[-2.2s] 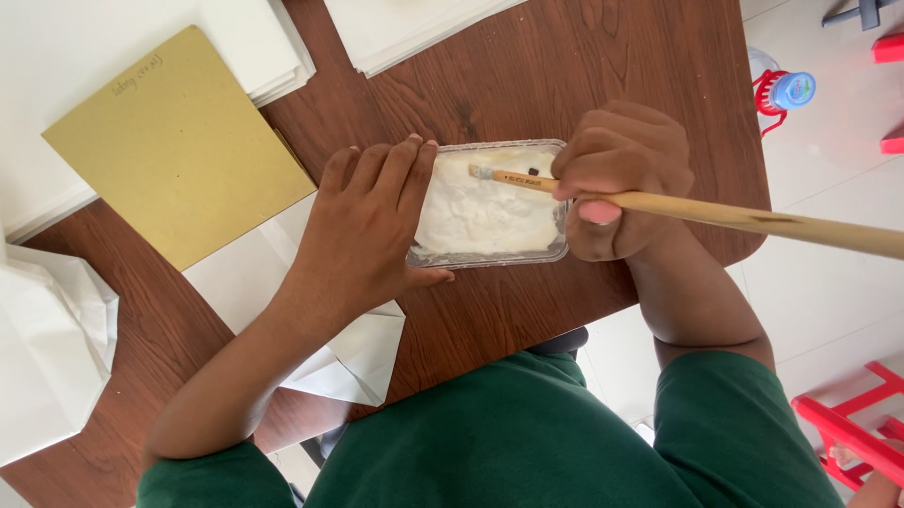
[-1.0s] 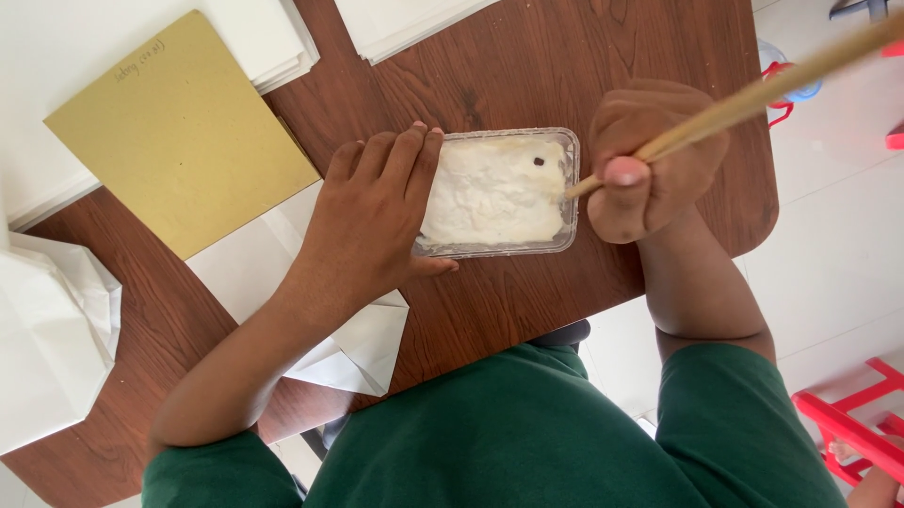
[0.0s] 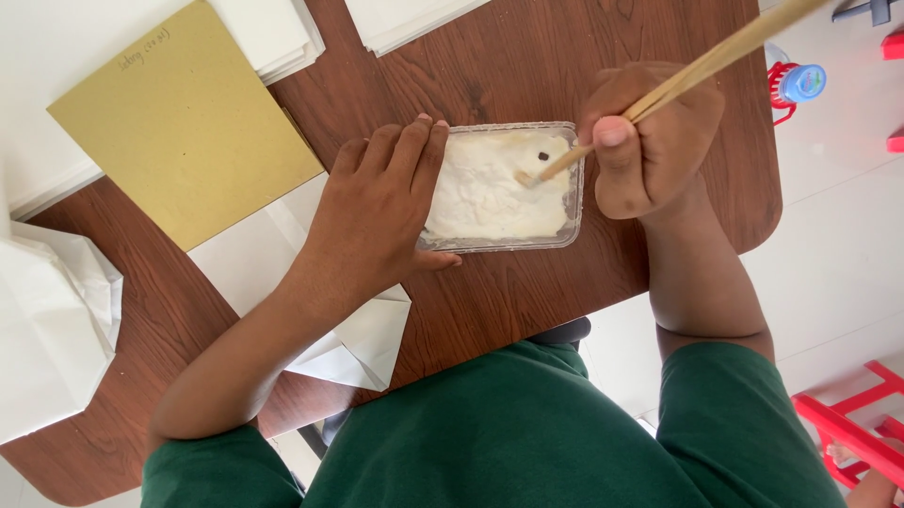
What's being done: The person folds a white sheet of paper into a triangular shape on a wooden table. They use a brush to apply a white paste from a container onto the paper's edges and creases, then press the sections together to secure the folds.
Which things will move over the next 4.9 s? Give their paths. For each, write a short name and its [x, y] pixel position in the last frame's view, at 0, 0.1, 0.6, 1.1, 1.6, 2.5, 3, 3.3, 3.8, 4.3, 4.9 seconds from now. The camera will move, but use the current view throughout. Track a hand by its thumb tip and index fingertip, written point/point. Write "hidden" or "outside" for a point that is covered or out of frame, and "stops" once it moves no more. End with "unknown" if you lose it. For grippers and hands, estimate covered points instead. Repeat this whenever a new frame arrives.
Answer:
long wooden brush: [657, 97] [662, 97] [670, 107] [679, 123] [660, 162] [670, 181] [675, 158] [690, 68] [718, 221] [424, 490] [365, 386]
left hand: [455, 262]/[439, 125] [455, 262]/[439, 125] [457, 263]/[439, 128] [459, 261]/[441, 126] [457, 264]/[439, 128] [455, 261]/[437, 127] [459, 262]/[436, 132] [444, 277]/[402, 121] [286, 308]/[276, 305] [306, 309]/[296, 306] [313, 284]/[303, 275]
right hand: [612, 120]/[585, 139] [620, 127]/[607, 154] [621, 126]/[592, 131] [663, 136]/[614, 125] [610, 177]/[572, 169] [636, 193]/[620, 165] [682, 166]/[670, 140] [767, 85]/[722, 82] [786, 295]/[752, 276] outside/[421, 439] [342, 397]/[347, 347]

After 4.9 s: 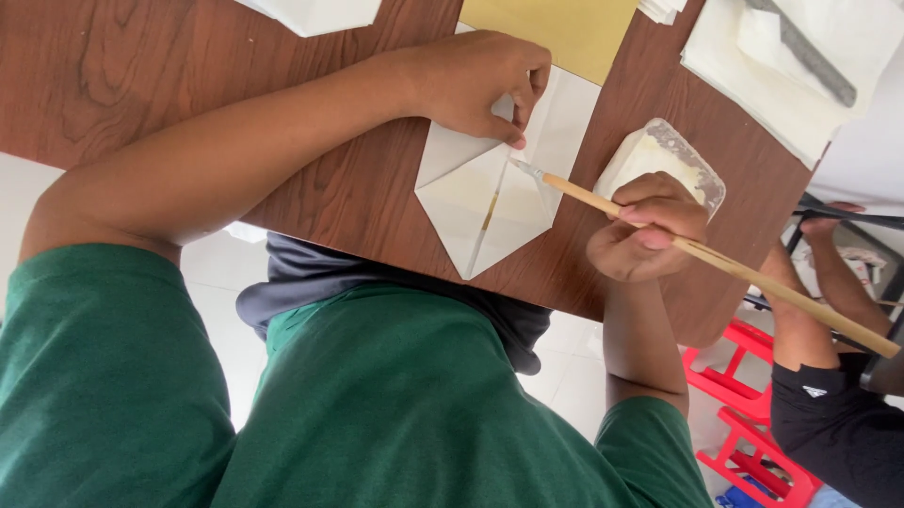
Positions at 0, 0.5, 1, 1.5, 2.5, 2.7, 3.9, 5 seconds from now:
long wooden brush: [678, 243] [619, 272] [595, 279] [628, 265] [599, 273] [617, 273] [607, 274] [689, 201]
right hand: [658, 238]/[635, 210] [624, 286]/[596, 260] [580, 277]/[569, 252] [614, 266]/[583, 247] [590, 280]/[572, 253] [610, 282]/[589, 255] [593, 272]/[575, 249] [700, 199]/[662, 197]

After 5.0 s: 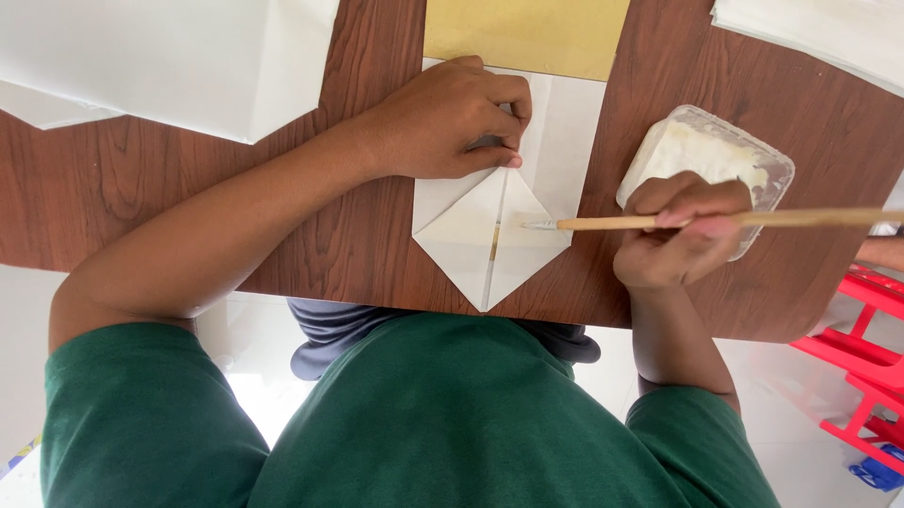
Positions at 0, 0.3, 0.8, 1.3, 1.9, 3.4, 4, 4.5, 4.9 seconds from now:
long wooden brush: [699, 220] [688, 209] [648, 294] [700, 198] [657, 303] [695, 284] [721, 229] [718, 214] [712, 263]
right hand: [710, 221]/[669, 214] [671, 210]/[639, 194] [634, 304]/[606, 262] [700, 201]/[659, 198] [646, 309]/[610, 264] [666, 272]/[629, 242] [690, 221]/[649, 198] [668, 207]/[632, 192] [697, 258]/[668, 238]

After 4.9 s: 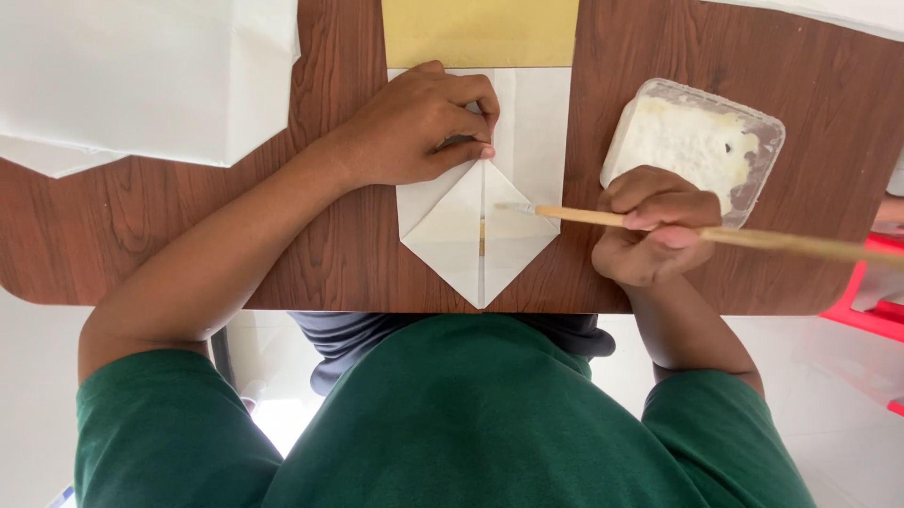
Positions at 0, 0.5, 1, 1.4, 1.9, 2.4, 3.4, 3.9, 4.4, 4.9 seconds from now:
long wooden brush: [685, 231] [664, 202] [637, 217] [647, 240] [664, 220] [660, 230] [797, 128] [752, 117] [781, 123] [781, 123]
left hand: [493, 150]/[482, 153] [494, 148]/[481, 152] [489, 139]/[480, 155] [490, 137]/[480, 154] [487, 134]/[481, 154] [488, 136]/[484, 156] [567, 168]/[564, 143] [636, 214]/[709, 82] [634, 152]/[657, 61] [466, 197]/[449, 181]
right hand: [671, 228]/[638, 212] [624, 197]/[596, 180] [588, 205]/[575, 192] [597, 231]/[586, 214] [622, 216]/[603, 204] [613, 218]/[602, 199] [771, 102]/[878, 60] [727, 114]/[827, 67] outside [523, 192]/[531, 167]

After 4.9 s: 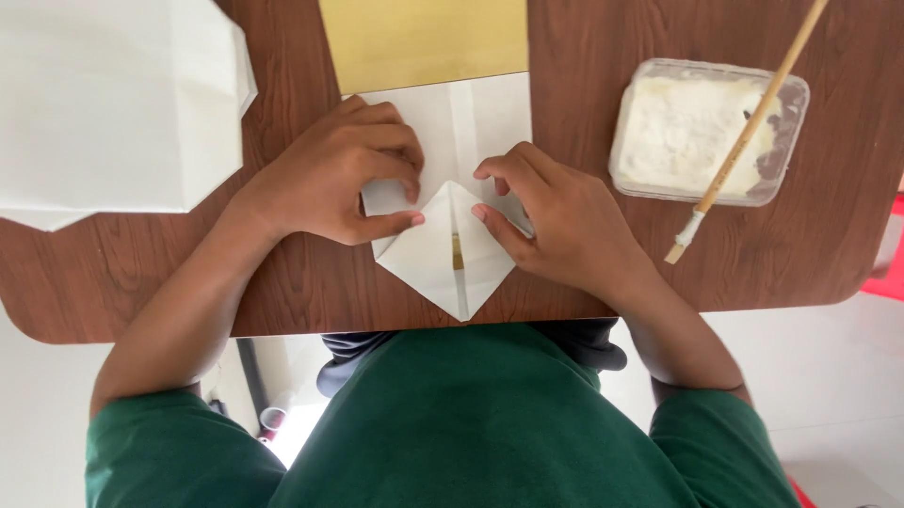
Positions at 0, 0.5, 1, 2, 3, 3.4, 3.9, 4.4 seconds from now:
mustard yellow cardboard sheet: [427, 34] [427, 34] [427, 34] [410, 14] [399, 6] [398, 10] [396, 16] [391, 7]
left hand: [425, 219]/[407, 204] [404, 220]/[389, 220] [402, 220]/[390, 220] [406, 223]/[413, 226] [408, 229]/[410, 232] [407, 228]/[418, 223] [412, 227]/[421, 221] [430, 230]/[436, 211]
right hand: [480, 209]/[486, 183] [472, 212]/[480, 207] [483, 210]/[488, 206] [481, 217]/[469, 207] [464, 224]/[466, 208] [465, 224]/[455, 221] [464, 221]/[456, 217] [455, 223]/[453, 220]

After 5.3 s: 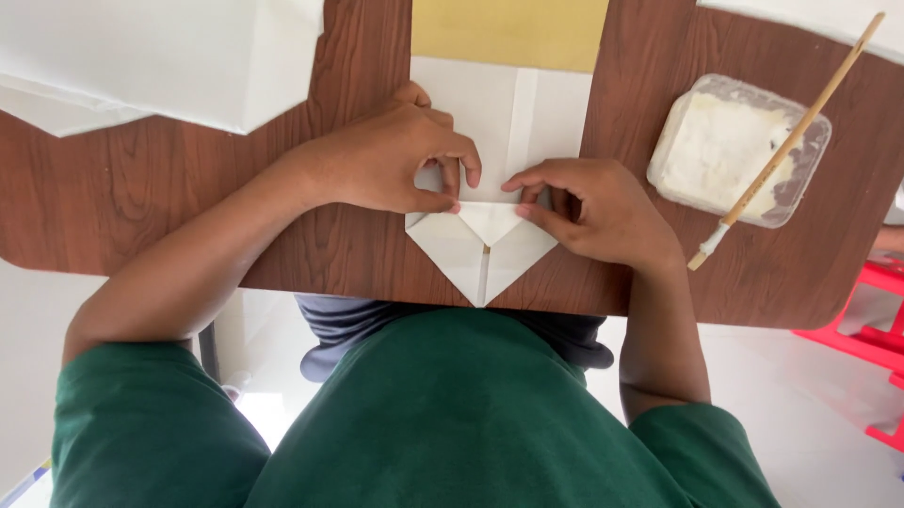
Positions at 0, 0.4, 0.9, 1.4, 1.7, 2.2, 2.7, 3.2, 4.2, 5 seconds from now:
folded white paper bag: [494, 169] [494, 164] [494, 164] [491, 163] [492, 163] [494, 163] [495, 166] [488, 147] [497, 98] [533, 104]
mustard yellow cardboard sheet: [508, 28] [508, 28] [508, 28] [508, 28] [508, 28] [508, 28] [511, 35] [528, 25] outside outside
left hand: [458, 210]/[470, 196] [479, 235]/[470, 196] [477, 236]/[454, 200] [472, 227]/[438, 206] [476, 213]/[441, 206] [480, 202]/[438, 189] [463, 205]/[442, 99] [498, 152]/[478, 74] [485, 129]/[513, 101] [610, 212]/[658, 166]
right hand: [517, 210]/[505, 190] [486, 243]/[502, 191] [486, 236]/[505, 190] [487, 221]/[508, 186] [501, 223]/[509, 194] [511, 196]/[517, 172] [516, 190]/[552, 145] [532, 170]/[555, 128] [818, 129]/[832, 108] [832, 73]/[809, 104]

